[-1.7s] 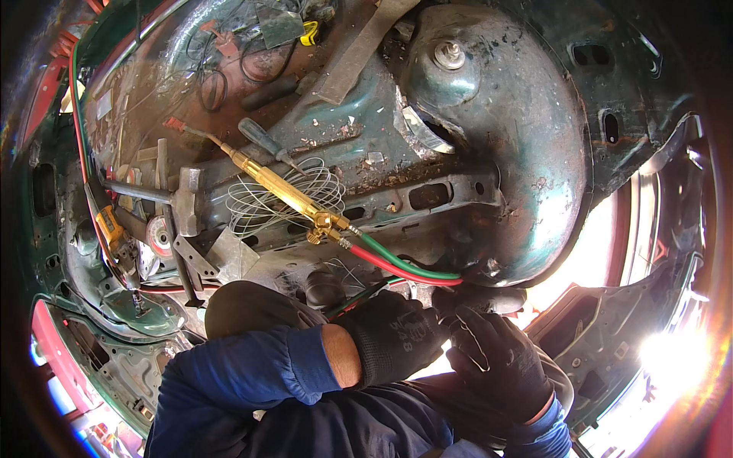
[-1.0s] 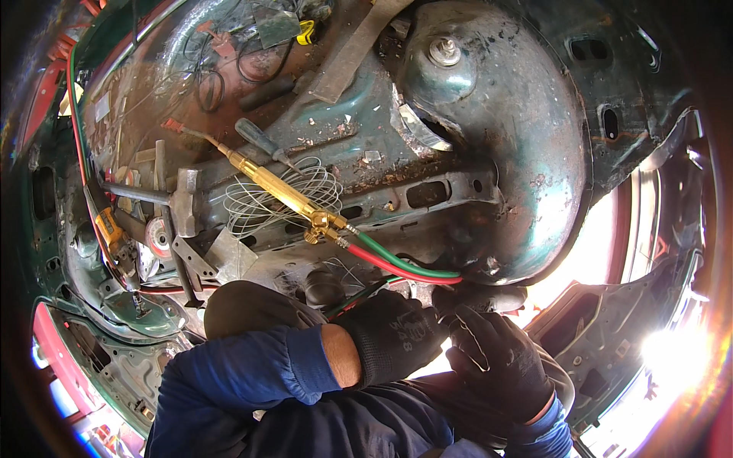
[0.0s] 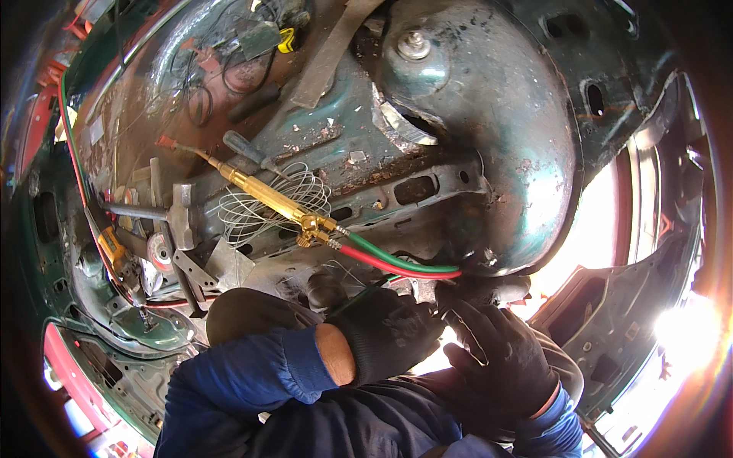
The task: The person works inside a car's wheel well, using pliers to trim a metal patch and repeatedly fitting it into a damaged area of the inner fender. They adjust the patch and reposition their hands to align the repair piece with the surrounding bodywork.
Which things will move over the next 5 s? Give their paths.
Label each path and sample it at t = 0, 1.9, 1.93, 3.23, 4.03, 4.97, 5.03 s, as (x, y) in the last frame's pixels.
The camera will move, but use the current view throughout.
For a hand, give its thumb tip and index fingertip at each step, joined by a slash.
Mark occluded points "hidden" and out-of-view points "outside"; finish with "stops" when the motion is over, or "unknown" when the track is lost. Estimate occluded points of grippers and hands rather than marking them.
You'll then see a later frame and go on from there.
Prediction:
small curved metal patch: (465, 335) (470, 339) (470, 339) (477, 347) hidden hidden hidden
left hand: (429, 346)/(434, 325) (427, 342)/(433, 325) (427, 342)/(434, 324) (448, 335)/(453, 325) (458, 328)/(463, 311) (209, 328)/(209, 319) (201, 327)/(199, 319)
right hand: (452, 357)/(460, 316) (451, 356)/(459, 311) (451, 356)/(459, 310) (465, 354)/(463, 312) (456, 362)/(462, 317) (468, 318)/(468, 289) (470, 316)/(469, 287)

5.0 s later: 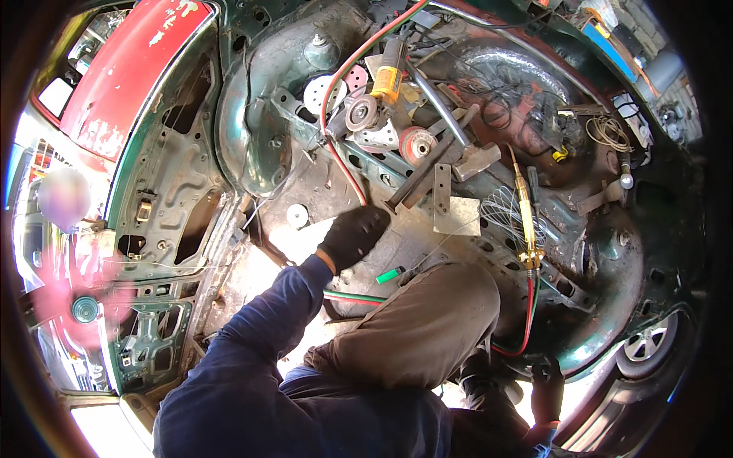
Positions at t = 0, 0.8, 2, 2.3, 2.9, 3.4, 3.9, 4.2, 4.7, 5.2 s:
small curved metal patch: hidden hidden hidden hidden hidden (543, 382) (559, 382) (559, 376) (553, 362) (581, 256)
yellow angle grinder: (387, 82) (387, 82) (386, 85) (394, 89) (409, 94) stops
left hand: (380, 217)/(380, 210) (339, 110)/(333, 107) (348, 81)/(342, 91) (360, 84)/(346, 96) (315, 93)/(296, 74) (574, 269)/(580, 245) (495, 379)/(496, 367) (501, 381)/(500, 369) (490, 396)/(488, 385) (492, 394)/(488, 389)
right hand: (538, 368)/(544, 354) (523, 388)/(533, 377) (522, 391)/(528, 384) (525, 390)/(531, 383) (523, 386)/(534, 375) (536, 385)/(542, 371) (553, 383)/(559, 369) (552, 377)/(558, 363) (546, 360)/(554, 346) (563, 284)/(568, 277)

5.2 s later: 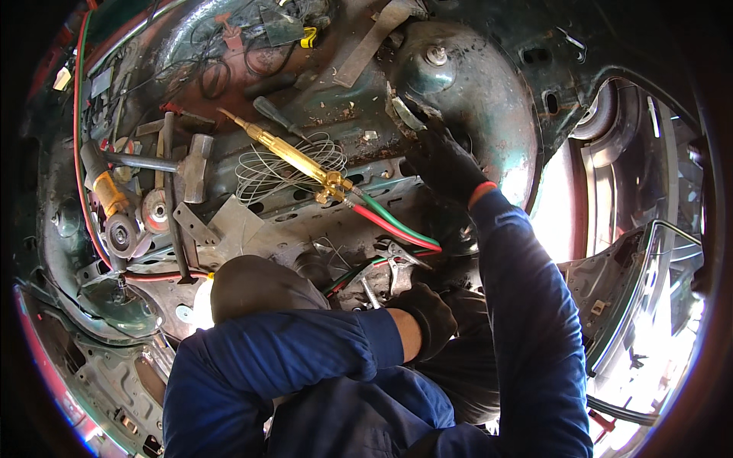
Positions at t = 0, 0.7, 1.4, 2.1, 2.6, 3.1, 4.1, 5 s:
rectangular sheet metal plate: (236, 224) (236, 224) (236, 224) (236, 224) (236, 224) (236, 224) (236, 224) (190, 309)
small curved metal patch: (407, 113) (402, 109) (441, 149) hidden hidden hidden hidden hidden
left hand: (430, 338)/(424, 333) (436, 336)/(434, 329) (430, 359)/(425, 353) (426, 385)/(426, 376) (366, 435)/(398, 410) (224, 414)/(223, 387) (224, 239)/(232, 231) (186, 304)/(193, 305)
right hand: (412, 161)/(413, 147) (406, 166)/(410, 144) (458, 189)/(444, 156) (387, 281)/(381, 258) (438, 286)/(433, 265) (465, 312)/(467, 284) (454, 310)/(455, 283) (444, 304)/(442, 278)

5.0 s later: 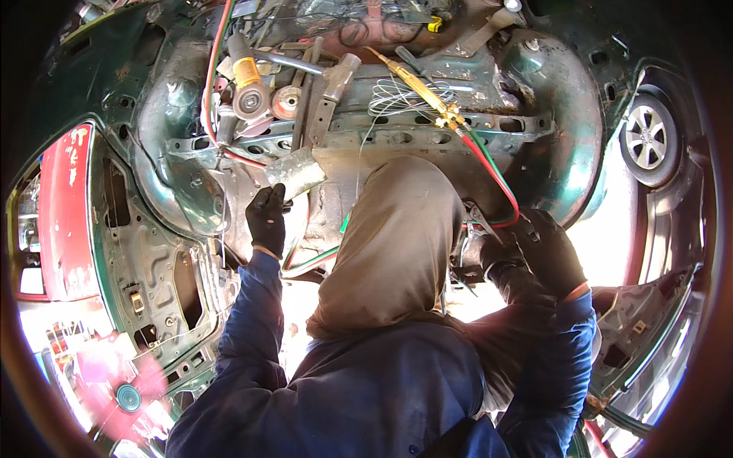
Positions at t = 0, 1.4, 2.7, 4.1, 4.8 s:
brass gas torch with red and green hoses: (421, 90) (421, 90) (394, 79) (375, 80) (375, 80)
rectangular sheet metal plate: (295, 173) (528, 210) outside (508, 66) (506, 95)
green-handled screwdriver: (409, 60) (409, 60) (409, 60) (490, 185) (513, 205)
left hand: (279, 188)/(283, 193) (468, 217)/(471, 205) (323, 8)/outside (453, 58)/(457, 61) (482, 95)/(478, 100)
right hand: (522, 233)/(523, 210) (536, 217)/(525, 203) (409, 111)/(420, 107) (491, 192)/(491, 176) (525, 238)/(524, 221)

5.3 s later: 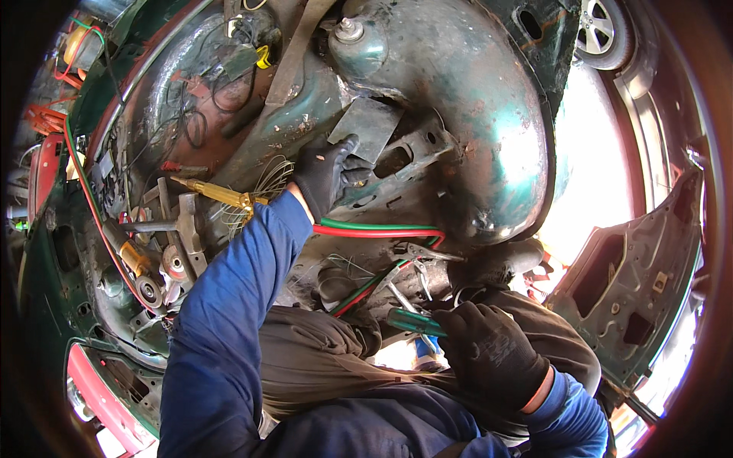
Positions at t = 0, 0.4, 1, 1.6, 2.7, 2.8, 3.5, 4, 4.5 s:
left hand: (352, 140)/(358, 140) (348, 135)/(355, 135) (356, 137)/(346, 146) (347, 134)/(352, 140) (354, 137)/(350, 148) (355, 138)/(350, 149) (362, 141)/(340, 135) (351, 132)/(357, 134) (350, 133)/(357, 135)

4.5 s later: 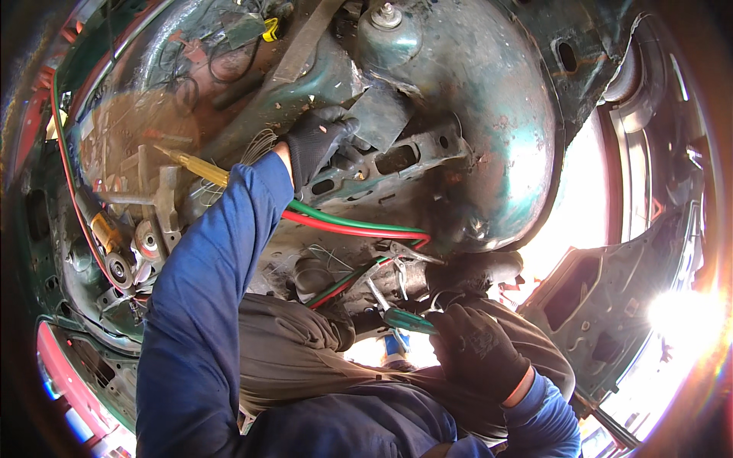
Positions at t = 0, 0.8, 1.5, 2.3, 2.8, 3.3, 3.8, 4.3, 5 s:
green-handled screwdriver: (410, 322) (410, 327) (408, 326) (411, 302) (528, 241) (485, 50) (424, 65) (397, 73) (393, 81)
left hand: (356, 123)/(361, 126) (365, 123)/(333, 100) (377, 148)/(358, 107) (375, 147)/(360, 98) (367, 144)/(355, 101) (352, 132)/(352, 109) (356, 135)/(354, 109) (350, 126)/(352, 104) (360, 134)/(354, 100)
right hand: (436, 342)/(431, 320) (436, 348)/(432, 326) (435, 347)/(431, 325) (441, 329)/(438, 312) (517, 266)/(500, 235) (458, 70)/(451, 45) (430, 72)/(410, 48) (417, 88)/(390, 60) (413, 93)/(384, 68)

